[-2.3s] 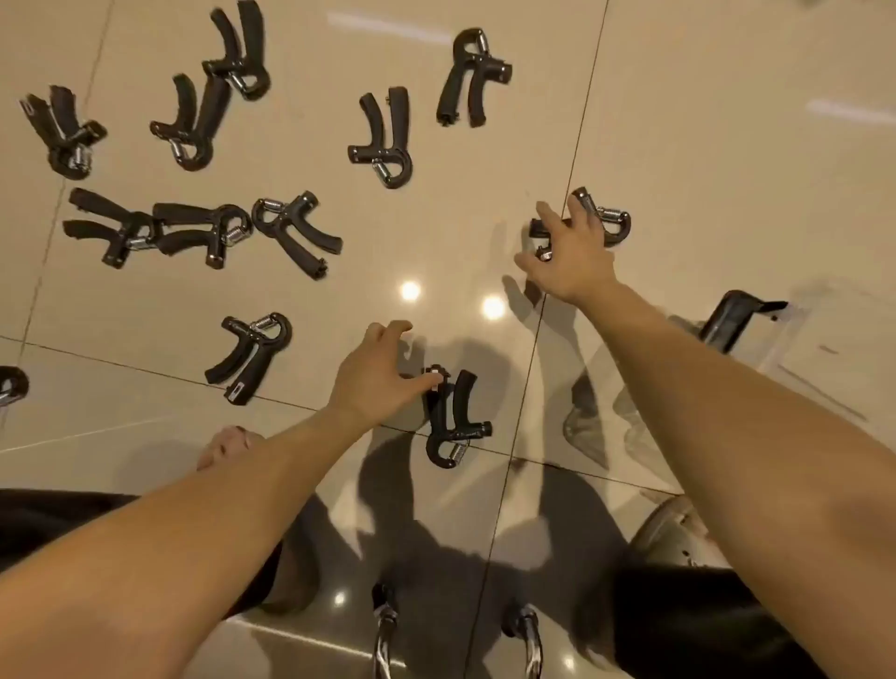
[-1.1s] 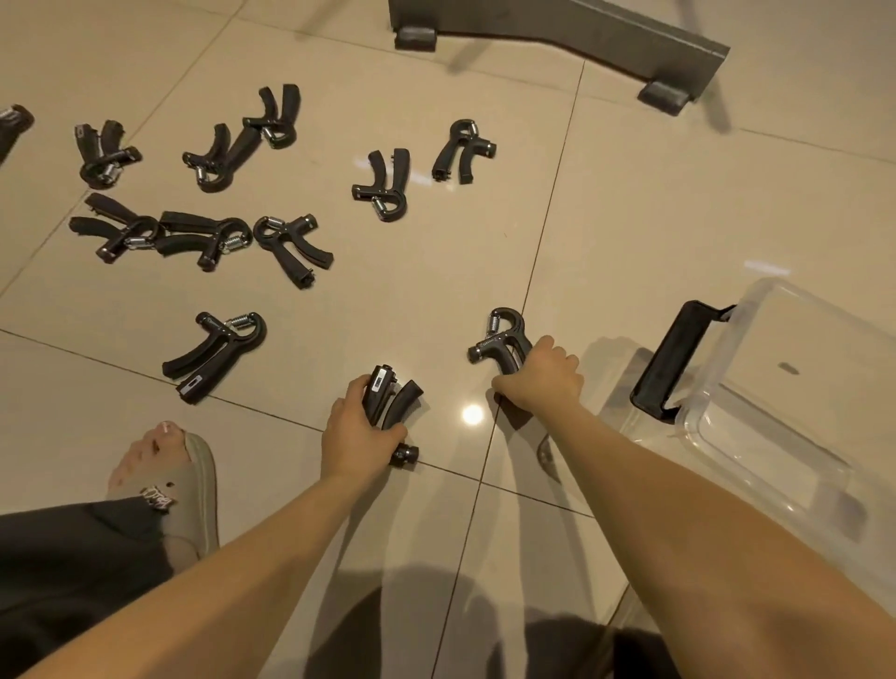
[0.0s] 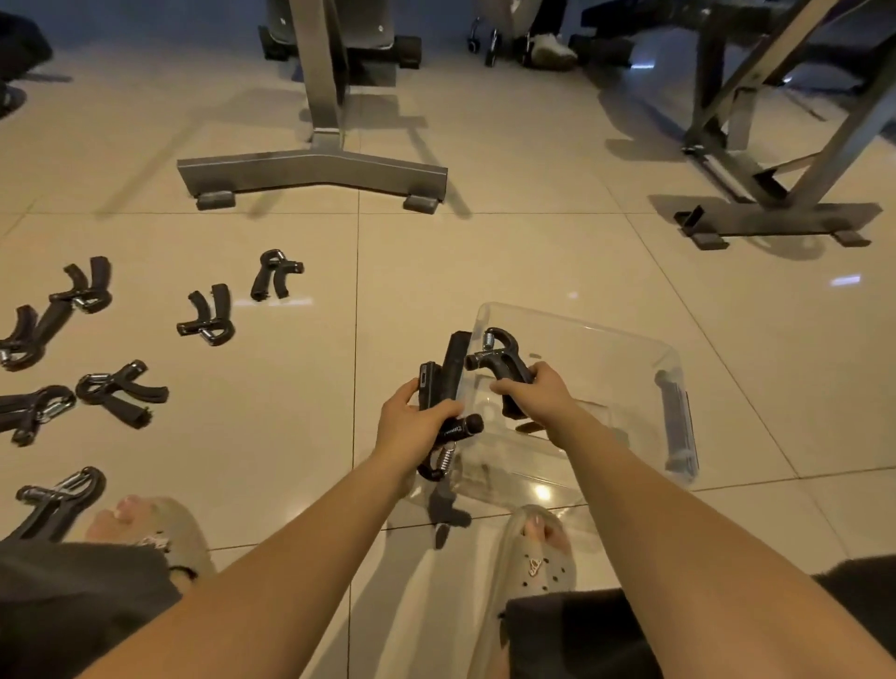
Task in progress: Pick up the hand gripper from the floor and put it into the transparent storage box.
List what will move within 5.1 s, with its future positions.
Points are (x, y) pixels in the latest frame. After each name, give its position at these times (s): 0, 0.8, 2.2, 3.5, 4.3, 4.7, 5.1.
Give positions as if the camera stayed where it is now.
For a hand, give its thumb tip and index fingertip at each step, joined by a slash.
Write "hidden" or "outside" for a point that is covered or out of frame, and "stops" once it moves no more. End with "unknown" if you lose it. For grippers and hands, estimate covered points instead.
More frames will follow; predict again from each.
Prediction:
black hand gripper: (501, 367) (435, 310) (468, 306) (404, 367) (397, 347) stops
black hand gripper: (445, 406) (353, 326) (352, 304) (339, 305) (407, 297) (396, 311) (397, 331)
transparent storage box: (574, 413) (506, 407) (453, 417) (443, 392) stops
left hand: (461, 408)/(440, 384) (377, 322)/(348, 301) (377, 308)/(359, 282) (363, 318)/(364, 276) (397, 273)/(408, 294) (378, 320)/(390, 314) (371, 313)/(373, 308)
right hand: (491, 384)/(515, 382) (428, 327)/(454, 325) (472, 330)/(496, 318) (426, 357)/(425, 337) (451, 294)/(450, 298) (409, 310)/(426, 293) (409, 356)/(412, 323)

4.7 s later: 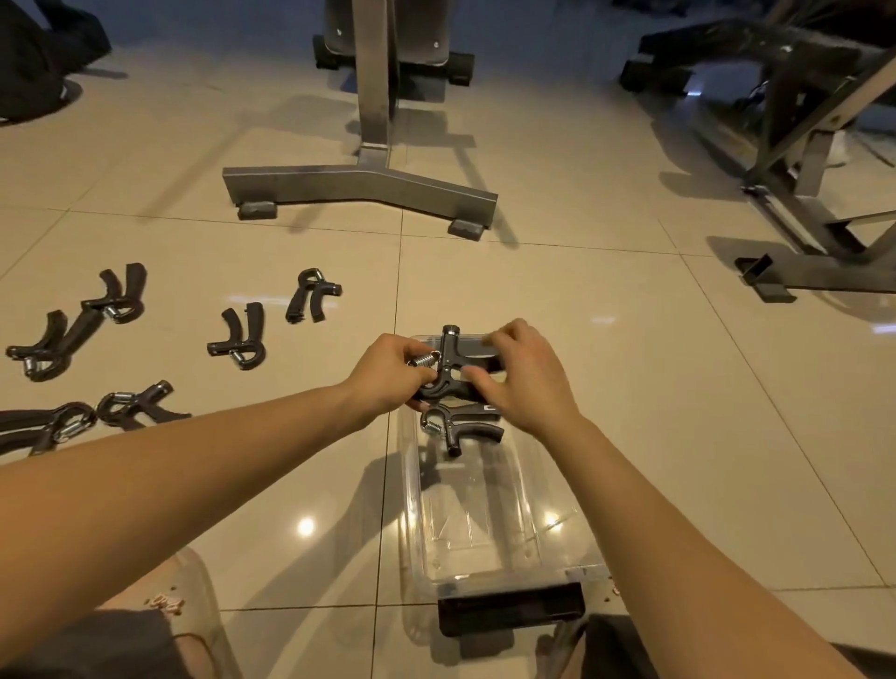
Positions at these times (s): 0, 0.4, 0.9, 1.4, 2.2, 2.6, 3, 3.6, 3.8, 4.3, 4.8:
black hand gripper: (454, 370) (450, 389) (465, 463) (472, 451) (483, 452) stops
black hand gripper: (312, 294) (312, 294) (312, 294) (312, 294) (312, 294) (312, 294) (312, 294) (309, 286) (311, 295) (346, 236) (491, 361)
black hand gripper: (239, 337) (239, 337) (239, 337) (239, 337) (239, 337) (239, 337) (239, 337) (256, 347) (248, 349) (268, 290) (384, 341)
left hand: (430, 374)/(443, 368) (421, 364)/(422, 355) (432, 396)/(417, 348) (447, 377)/(441, 333) (259, 257)/(284, 211) (176, 318)/(187, 273) (222, 330)/(247, 305) (238, 344)/(260, 317) (231, 359)/(228, 332) (256, 309)/(243, 282) (368, 365)/(357, 332)
right hand: (466, 367)/(484, 346) (458, 414)/(463, 376) (483, 485)/(486, 451) (498, 468)/(493, 441) (376, 270)/(398, 258) (287, 300)/(312, 290) (289, 304)/(318, 299) (293, 308)/(325, 291) (312, 320)/(331, 299) (373, 274)/(376, 246) (521, 401)/(516, 365)

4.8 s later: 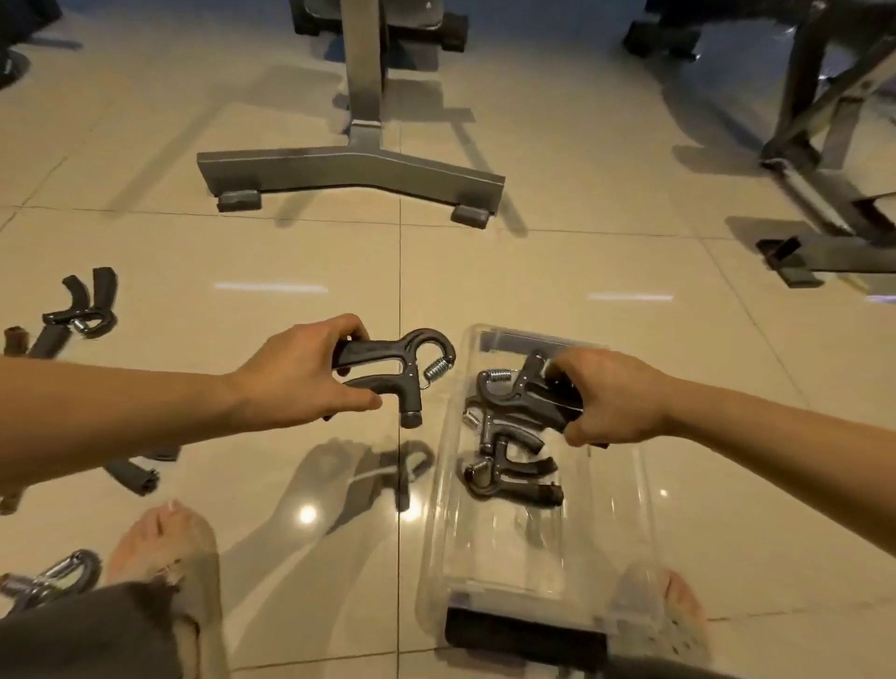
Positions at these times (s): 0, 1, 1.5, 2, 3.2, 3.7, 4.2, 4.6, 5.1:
black hand gripper: (526, 392) (493, 548) (514, 548) (514, 548) (514, 548) hidden hidden hidden hidden
black hand gripper: (398, 370) (468, 421) (479, 396) (521, 426) (491, 546) (508, 551) stops
black hand gripper: (140, 472) (140, 472) (140, 472) (140, 472) (140, 472) (140, 472) (140, 472) (140, 472) (111, 452)
left hand: (381, 399)/(365, 360) (457, 449)/(437, 413) (475, 425)/(445, 391) (504, 358)/(508, 358) (457, 531)/(470, 393) (450, 521)/(458, 408) (84, 569)/(106, 453) outside outside
right hand: (559, 434)/(550, 390) (522, 557)/(509, 535) (509, 452)/(499, 430) (544, 393)/(532, 393) (534, 561)/(525, 534) (524, 521)/(520, 489) (325, 439)/(328, 367) outside (71, 504)/(90, 475)

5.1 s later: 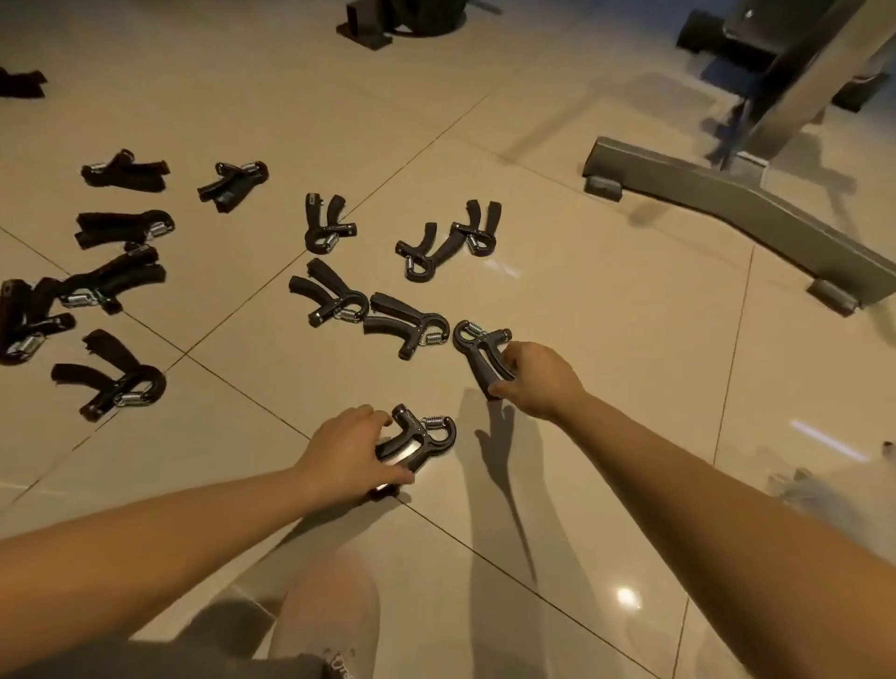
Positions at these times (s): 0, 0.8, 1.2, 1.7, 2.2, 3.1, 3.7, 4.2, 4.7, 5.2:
black hand gripper: (484, 356) (504, 360) (710, 280) outside outside (837, 594) (878, 619) stops
black hand gripper: (413, 442) (416, 410) (538, 307) (845, 387) outside (865, 477) outside outside outside outside
left hand: (419, 478)/(392, 425) (410, 445)/(401, 401) (556, 370)/(554, 302) outside outside outside outside outside outside outside
right hand: (494, 389)/(509, 374) (519, 391)/(531, 366) (747, 342)/(753, 280) outside outside (887, 654)/(870, 591) outside outside outside outside

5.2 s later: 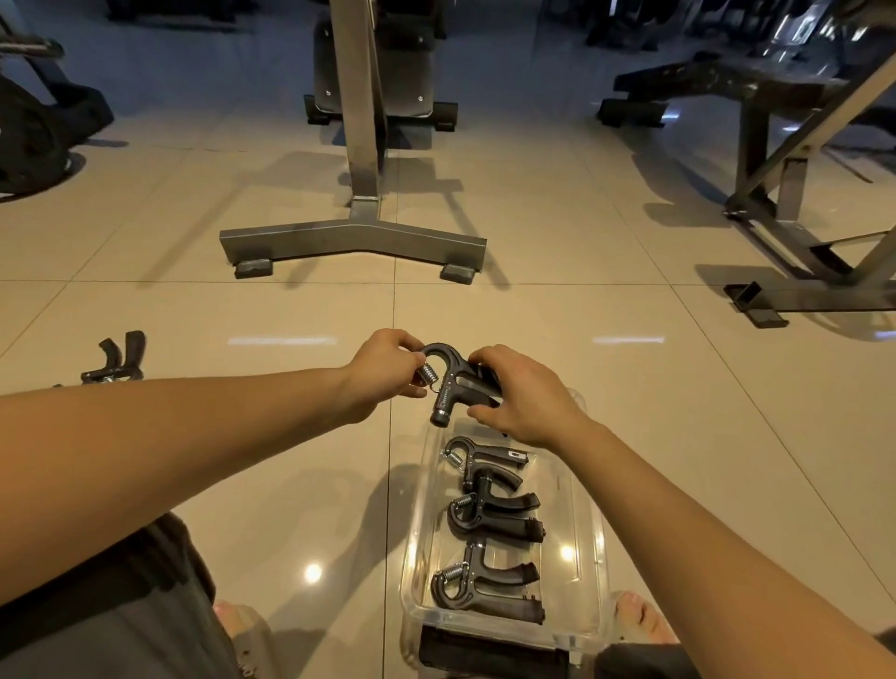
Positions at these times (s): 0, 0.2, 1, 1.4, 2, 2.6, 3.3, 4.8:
black hand gripper: (456, 382) (478, 409) (471, 461) (469, 456) hidden hidden hidden (491, 463)
black hand gripper: (118, 358) (118, 358) (118, 358) (118, 358) (118, 358) (118, 358) (107, 364) (296, 326)
black hand gripper: hidden hidden hidden hidden hidden hidden (49, 460) (192, 353)
left hand: (417, 355)/(421, 354) (442, 426)/(432, 379) (427, 485)/(442, 399) (421, 477)/(434, 401) (49, 337)/(50, 304) outside (22, 485)/(26, 450) (177, 383)/(167, 337)
right hand: (467, 408)/(470, 362) (497, 428)/(494, 394) (495, 465)/(484, 439) (480, 442)/(482, 423) (177, 318)/(196, 302) (37, 400)/(50, 382) (129, 368)/(107, 358) (323, 361)/(328, 319)

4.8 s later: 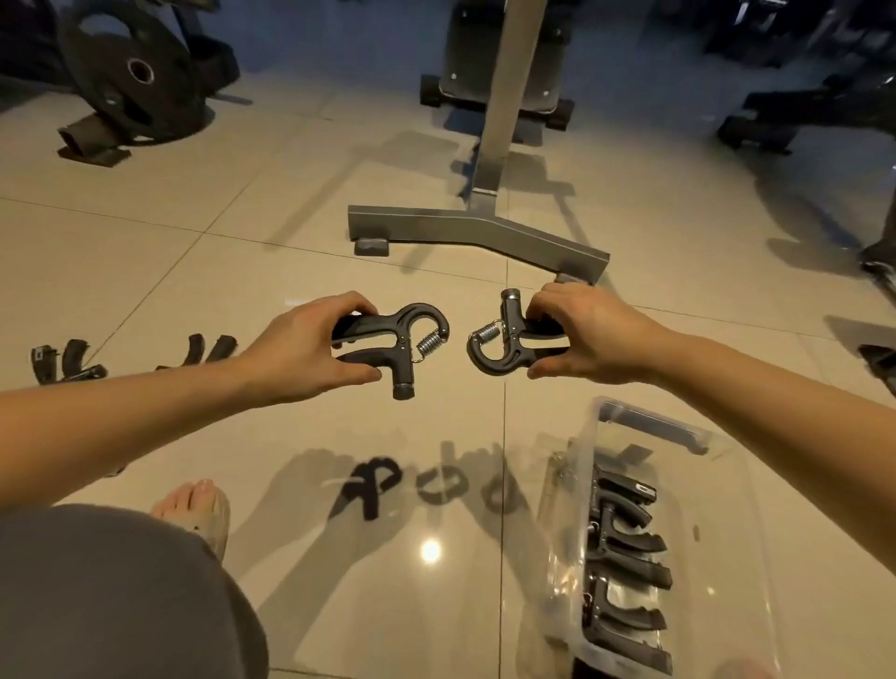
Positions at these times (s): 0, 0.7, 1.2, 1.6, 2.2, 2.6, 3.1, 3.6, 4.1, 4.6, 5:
black hand gripper: (512, 336) (693, 512) (629, 600) (604, 615) (632, 623) stops
black hand gripper: (398, 343) (774, 487) (678, 544) (652, 546) (676, 507) (764, 488) (816, 549) (692, 517) (622, 542) (621, 540) (655, 580)
left hand: (382, 371)/(376, 323) (644, 468)/(637, 403) (611, 552)/(598, 493) (601, 563)/(589, 503) (616, 514)/(593, 459) (707, 473)/(649, 433) (689, 430)/(686, 433) (633, 485)/(612, 462) (589, 565)/(595, 456) (591, 567)/(599, 456) (519, 417)/(496, 366)
right hand: (523, 375)/(535, 333) (707, 552)/(711, 494) (634, 638)/(636, 579) (624, 642)/(616, 592) (666, 550)/(648, 525) (721, 478)/(707, 468) (742, 454)/(739, 422) (678, 543)/(675, 500) (643, 569)/(636, 529) (633, 555)/(629, 516) (557, 407)/(562, 378)

